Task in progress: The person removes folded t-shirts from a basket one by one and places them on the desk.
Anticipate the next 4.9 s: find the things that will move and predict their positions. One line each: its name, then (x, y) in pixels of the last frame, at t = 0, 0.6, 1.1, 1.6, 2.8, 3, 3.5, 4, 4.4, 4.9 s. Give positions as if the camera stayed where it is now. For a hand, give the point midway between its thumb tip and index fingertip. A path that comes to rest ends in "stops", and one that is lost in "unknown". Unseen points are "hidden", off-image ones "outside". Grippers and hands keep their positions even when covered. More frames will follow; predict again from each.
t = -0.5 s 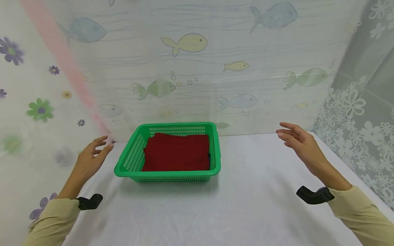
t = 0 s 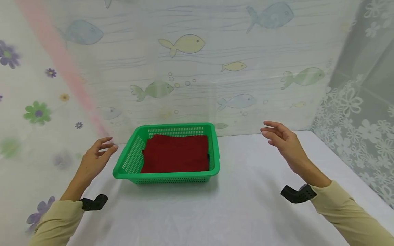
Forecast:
left hand: (113, 141) (119, 139) (131, 140) (136, 142) (145, 150) (145, 151) (148, 154) (149, 155) (149, 154) (150, 150)
right hand: (261, 128) (244, 128) (225, 133) (210, 135) (192, 144) (191, 146) (191, 146) (190, 148) (190, 148) (189, 144)

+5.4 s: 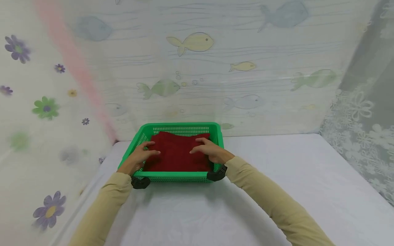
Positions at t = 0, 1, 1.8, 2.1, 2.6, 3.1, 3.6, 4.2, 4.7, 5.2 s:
folded red t-shirt: (179, 153) (180, 153) (178, 153) (177, 153) (177, 152) (178, 151) (181, 148) (185, 144) (190, 140) (199, 137)
left hand: (155, 146) (158, 151) (156, 148) (154, 147) (152, 146) (152, 143) (156, 139) (158, 134) (161, 130) (167, 128)
right hand: (191, 145) (192, 148) (190, 147) (190, 145) (191, 142) (193, 138) (196, 135) (202, 129) (208, 126) (217, 123)

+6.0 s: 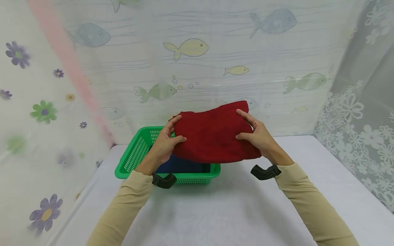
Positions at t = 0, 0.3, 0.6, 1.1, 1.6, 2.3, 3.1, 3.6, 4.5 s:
folded red t-shirt: (214, 135) (221, 135) (230, 133) (245, 135) (259, 136) (272, 141) (270, 151) (270, 155) (270, 162)
left hand: (182, 126) (189, 126) (196, 125) (210, 126) (225, 128) (241, 133) (243, 143) (243, 147) (244, 158)
right hand: (234, 122) (242, 122) (250, 121) (266, 121) (280, 123) (292, 127) (287, 137) (286, 143) (287, 152)

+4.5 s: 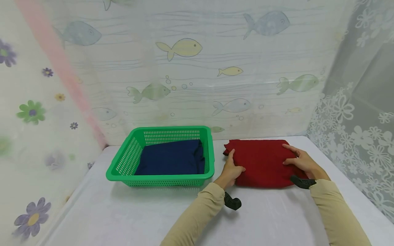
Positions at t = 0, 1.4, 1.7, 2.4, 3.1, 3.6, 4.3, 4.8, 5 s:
left hand: (238, 158) (235, 161) (237, 166) (243, 168) (237, 162) (224, 159) (208, 155) (198, 147) (191, 144)
right hand: (280, 152) (283, 159) (284, 159) (275, 156) (263, 152) (251, 152) (231, 148) (218, 142) (214, 138)

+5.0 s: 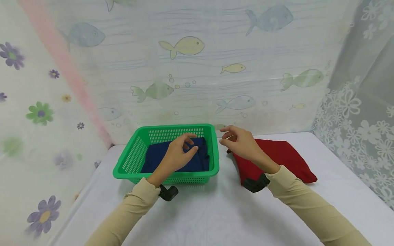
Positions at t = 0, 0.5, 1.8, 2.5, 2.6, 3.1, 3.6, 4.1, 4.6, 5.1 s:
left hand: (196, 142) (182, 138) (158, 133) (154, 137) (153, 139) (149, 139) (148, 141) (150, 147) (150, 149) (153, 149)
right hand: (219, 136) (208, 132) (192, 135) (190, 140) (190, 140) (189, 141) (190, 142) (191, 143) (190, 146) (187, 146)

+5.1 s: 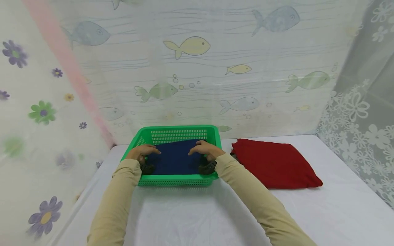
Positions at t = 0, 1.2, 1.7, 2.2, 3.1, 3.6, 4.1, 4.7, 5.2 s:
folded navy blue t-shirt: (177, 158) (176, 157) (177, 154) (179, 150) (186, 146) (192, 145) (199, 145) (222, 153) (242, 166)
left hand: (156, 149) (157, 144) (156, 138) (156, 134) (159, 130) (162, 129) (168, 129) (185, 137) (202, 148)
right hand: (191, 148) (191, 148) (192, 142) (197, 133) (208, 127) (217, 126) (227, 126) (250, 132) (272, 143)

